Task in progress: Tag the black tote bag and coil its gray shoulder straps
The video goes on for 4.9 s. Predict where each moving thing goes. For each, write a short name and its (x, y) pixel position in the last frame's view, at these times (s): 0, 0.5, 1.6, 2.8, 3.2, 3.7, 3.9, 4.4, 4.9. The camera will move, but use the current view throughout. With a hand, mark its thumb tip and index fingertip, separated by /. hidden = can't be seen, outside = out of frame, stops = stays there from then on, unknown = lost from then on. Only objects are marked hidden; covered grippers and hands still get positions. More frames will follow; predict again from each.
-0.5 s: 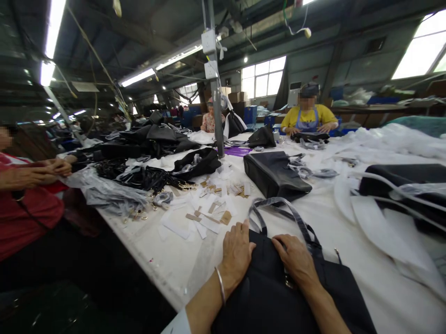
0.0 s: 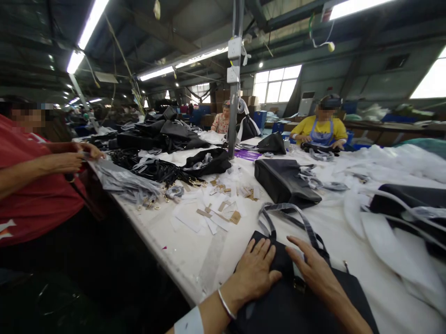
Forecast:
bunch of white paper strips: (206, 218) (206, 218) (206, 218) (206, 218) (216, 215) (220, 205) stops
right hand: (288, 246)/(285, 237) (254, 219)/(251, 216) (255, 225)/(252, 226) stops

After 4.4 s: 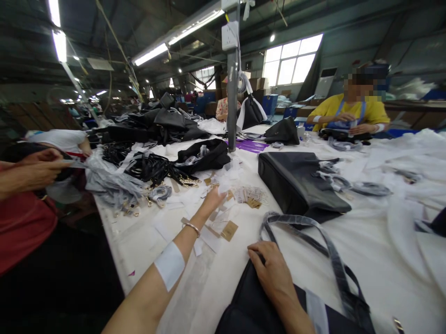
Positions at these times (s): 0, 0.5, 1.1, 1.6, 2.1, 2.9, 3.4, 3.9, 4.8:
bunch of white paper strips: (199, 232) (199, 232) (182, 231) (179, 219) (185, 219) (184, 217) (197, 213) (185, 216) (180, 211)
left hand: (227, 194)/(225, 190) (229, 195)/(228, 192) (183, 216)/(189, 214) (181, 199)/(184, 198) (179, 209)/(177, 196) (175, 193)/(176, 191) (202, 197)/(197, 192) (180, 198)/(185, 190) (177, 202)/(168, 197)

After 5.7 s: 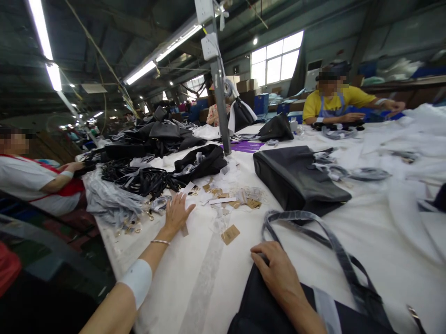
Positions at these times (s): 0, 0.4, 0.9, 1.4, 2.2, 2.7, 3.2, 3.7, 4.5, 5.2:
bunch of brown hang tags: (249, 199) (249, 199) (249, 199) (249, 199) (249, 199) (249, 199) (249, 199) (249, 199) (258, 198) (214, 231)
left hand: (192, 204)/(187, 195) (242, 237)/(242, 223) (202, 198)/(200, 201) (224, 182)/(225, 179) (228, 178)/(226, 174) (225, 177)/(224, 178) (219, 174)/(213, 184) (204, 177)/(204, 179) (270, 193)/(266, 185) (215, 242)/(220, 231)

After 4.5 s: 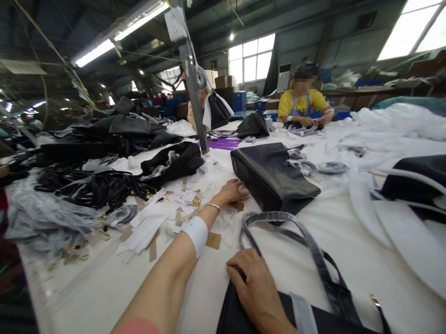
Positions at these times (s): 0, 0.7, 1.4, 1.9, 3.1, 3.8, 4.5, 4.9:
black tote bag with wrapped handles: (296, 317) (296, 317) (296, 317) (296, 317) (296, 317) outside outside outside
brown hang tag with string: hidden hidden (195, 251) (227, 263) (266, 331) (272, 301) (276, 284) (301, 328)
bunch of brown hang tags: (236, 199) (185, 245) (176, 239) stops
left hand: (247, 193)/(243, 184) (186, 259)/(193, 244) (207, 219)/(206, 227) (215, 221)/(216, 223) (251, 249)/(254, 252) (251, 254)/(255, 257) (257, 263)/(259, 272) (246, 274)/(243, 276)
right hand: (231, 267)/(228, 271) (234, 262)/(230, 264) (234, 262)/(230, 265) (241, 253)/(238, 247) (310, 254)/(295, 250) (264, 263)/(251, 258) (266, 266)/(259, 265) (262, 281)/(260, 280)

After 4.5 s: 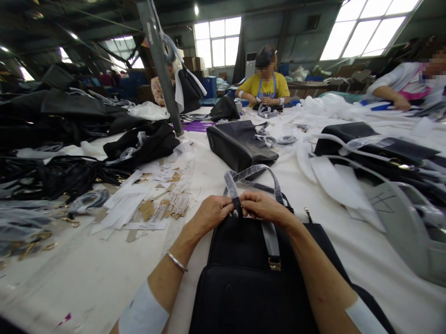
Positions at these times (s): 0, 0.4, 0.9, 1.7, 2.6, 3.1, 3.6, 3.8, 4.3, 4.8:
black tote bag with wrapped handles: (275, 280) (275, 280) (275, 279) (275, 279) (275, 279) (276, 279) (276, 283) (278, 306) (277, 323) (273, 300)
brown hang tag with string: (249, 215) (265, 225) (232, 202) (230, 205) (222, 208) (208, 215) hidden hidden hidden hidden
left hand: (236, 205)/(237, 213) (228, 207)/(226, 211) (225, 193)/(222, 199) (227, 202)/(232, 197) (221, 204)/(218, 207) (214, 198)/(209, 203) (226, 216)/(229, 218) (222, 222)/(225, 225) (228, 210)/(228, 200) (222, 205)/(226, 195)
right hand: (242, 206)/(237, 207) (240, 207)/(239, 211) (237, 203)/(230, 192) (229, 206)/(241, 209) (226, 209)/(225, 207) (236, 213)/(231, 215) (238, 215)/(234, 217) (236, 231)/(232, 232) (250, 218)/(247, 218) (258, 187)/(252, 184)

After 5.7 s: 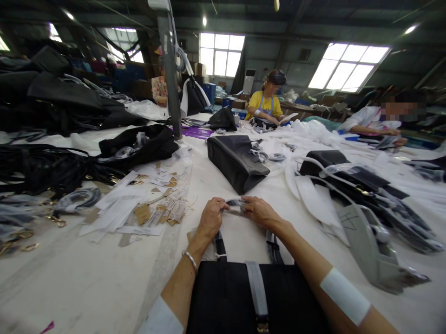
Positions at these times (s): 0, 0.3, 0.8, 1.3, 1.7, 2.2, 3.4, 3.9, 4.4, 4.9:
black tote bag with wrapped handles: (259, 306) (260, 305) (259, 302) (259, 301) (259, 301) (261, 302) (264, 315) (263, 314) (264, 308) (263, 305)
left hand: (217, 212)/(230, 208) (219, 213)/(232, 202) (224, 210)/(221, 213) (223, 209)/(224, 211) (221, 211)/(221, 213) (220, 213)/(219, 217) (225, 212)/(228, 201) (224, 207)/(223, 198) (224, 211)/(226, 201) (217, 206)/(217, 196)
right hand: (246, 213)/(241, 215) (244, 208)/(238, 209) (256, 205)/(251, 208) (249, 188)/(244, 187) (245, 199)/(248, 205) (265, 207)/(268, 214) (260, 191)/(253, 190) (277, 198)/(265, 195) (248, 194)/(245, 191) (248, 211)/(249, 211)

